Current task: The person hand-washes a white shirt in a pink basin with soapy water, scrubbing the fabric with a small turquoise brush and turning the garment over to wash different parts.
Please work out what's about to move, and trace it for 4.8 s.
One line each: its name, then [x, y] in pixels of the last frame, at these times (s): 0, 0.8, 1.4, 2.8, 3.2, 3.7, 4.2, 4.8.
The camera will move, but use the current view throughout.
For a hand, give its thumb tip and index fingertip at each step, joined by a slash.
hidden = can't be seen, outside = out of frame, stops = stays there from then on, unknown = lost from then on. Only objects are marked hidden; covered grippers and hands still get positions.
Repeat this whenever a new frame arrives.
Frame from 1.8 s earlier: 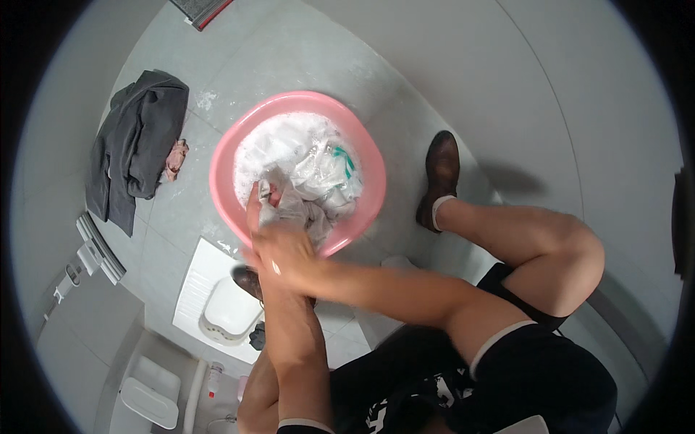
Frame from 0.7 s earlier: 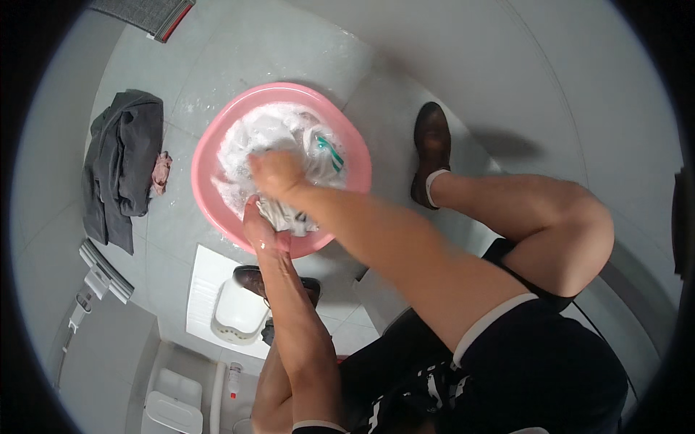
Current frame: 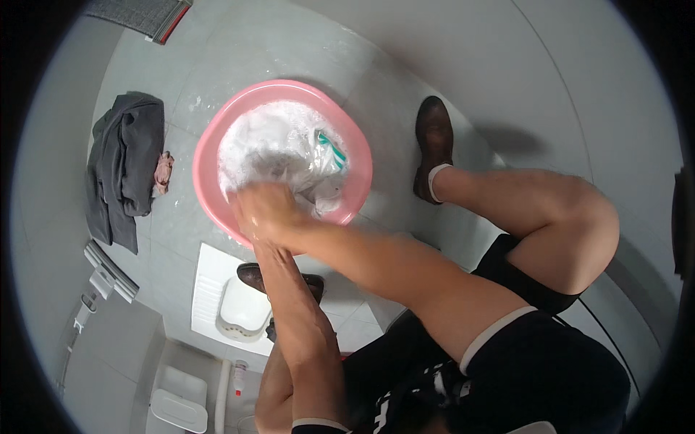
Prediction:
white shirt: [299, 176] [279, 226] [267, 197] [286, 172] [272, 191] [277, 191] [276, 191] [288, 191]
left hand: [266, 202]/[258, 201] [254, 229]/[246, 209] [210, 221]/[215, 213] [251, 193]/[260, 179] [254, 204]/[247, 202] [233, 201]/[256, 186] [239, 208]/[244, 196] [254, 195]/[260, 182]
right hand: [241, 211]/[251, 216] [261, 237]/[247, 226] [293, 137]/[293, 140] [241, 192]/[253, 196] [292, 163]/[299, 164] [256, 269]/[257, 259] [292, 169]/[300, 168] [242, 159]/[255, 170]

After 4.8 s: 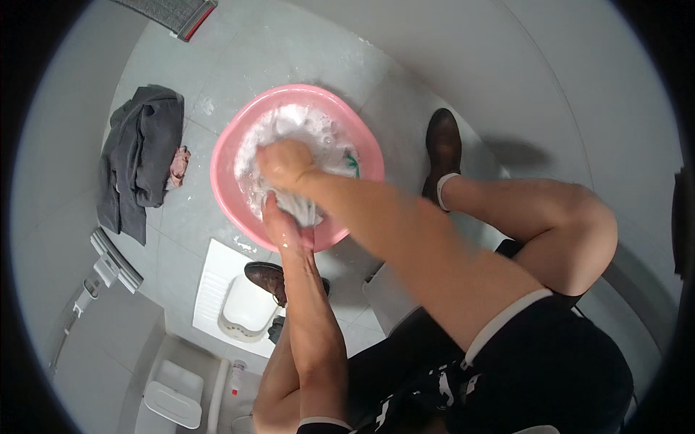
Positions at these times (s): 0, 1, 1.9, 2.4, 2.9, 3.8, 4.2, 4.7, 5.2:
white shirt: [304, 190] [297, 193] [325, 175] [305, 200] [295, 183] [296, 205] [303, 185] [264, 224] [292, 219]
left hand: [270, 191]/[277, 179] [278, 238]/[274, 227] [283, 186]/[291, 182] [271, 188]/[266, 186] [261, 217]/[264, 211] [261, 194]/[269, 191] [273, 192]/[278, 187] [159, 184]/[168, 164] [257, 224]/[260, 211]
right hand: [262, 155]/[273, 167] [316, 198]/[303, 186] [271, 188]/[277, 191] [304, 190]/[317, 186] [302, 133]/[299, 130] [296, 275]/[276, 258] [270, 195]/[282, 195] [278, 225]/[281, 207] [233, 310]/[265, 252]

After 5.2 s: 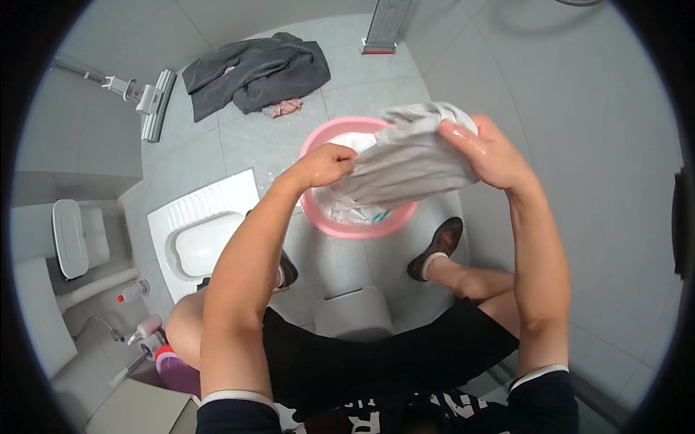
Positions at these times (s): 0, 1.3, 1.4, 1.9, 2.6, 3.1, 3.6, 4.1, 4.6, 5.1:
white shirt: [407, 161] [377, 187] [358, 191] [360, 188] [353, 188] [372, 191] [356, 196] [369, 174] [374, 196] [357, 195]
left hand: [350, 165]/[354, 164] [338, 175]/[346, 179] [332, 168]/[339, 172] [348, 166]/[341, 159] [314, 182]/[318, 176] [333, 172]/[343, 174] [347, 159]/[344, 165] [330, 182]/[332, 177] [329, 179]/[337, 179] [323, 163]/[322, 169]
right hand: [435, 131]/[426, 143] [337, 173]/[340, 182] [328, 171]/[331, 182] [375, 202]/[381, 202] [388, 203]/[383, 190] [332, 184]/[333, 191] [357, 182]/[355, 186] [393, 161]/[385, 154] [321, 193]/[322, 189] [381, 167]/[379, 170]

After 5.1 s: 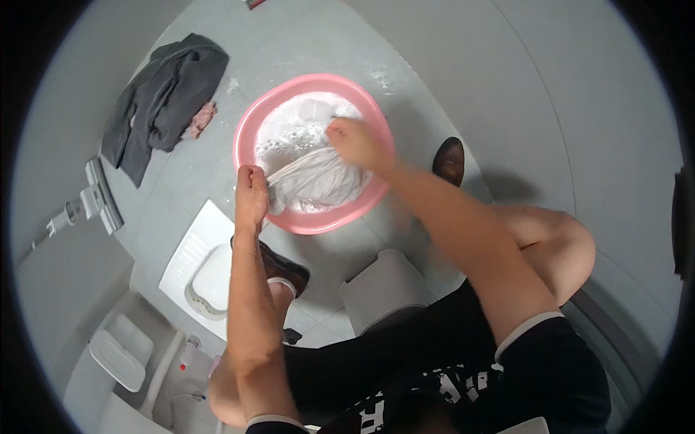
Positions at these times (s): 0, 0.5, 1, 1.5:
white shirt: [317, 178] [294, 204] [330, 268] [347, 197]
left hand: [260, 166]/[264, 170] [257, 183]/[261, 173] [321, 270]/[317, 227] [299, 219]/[298, 215]
right hand: [328, 132]/[329, 133] [300, 170]/[289, 161] [345, 227]/[309, 174] [393, 109]/[379, 88]

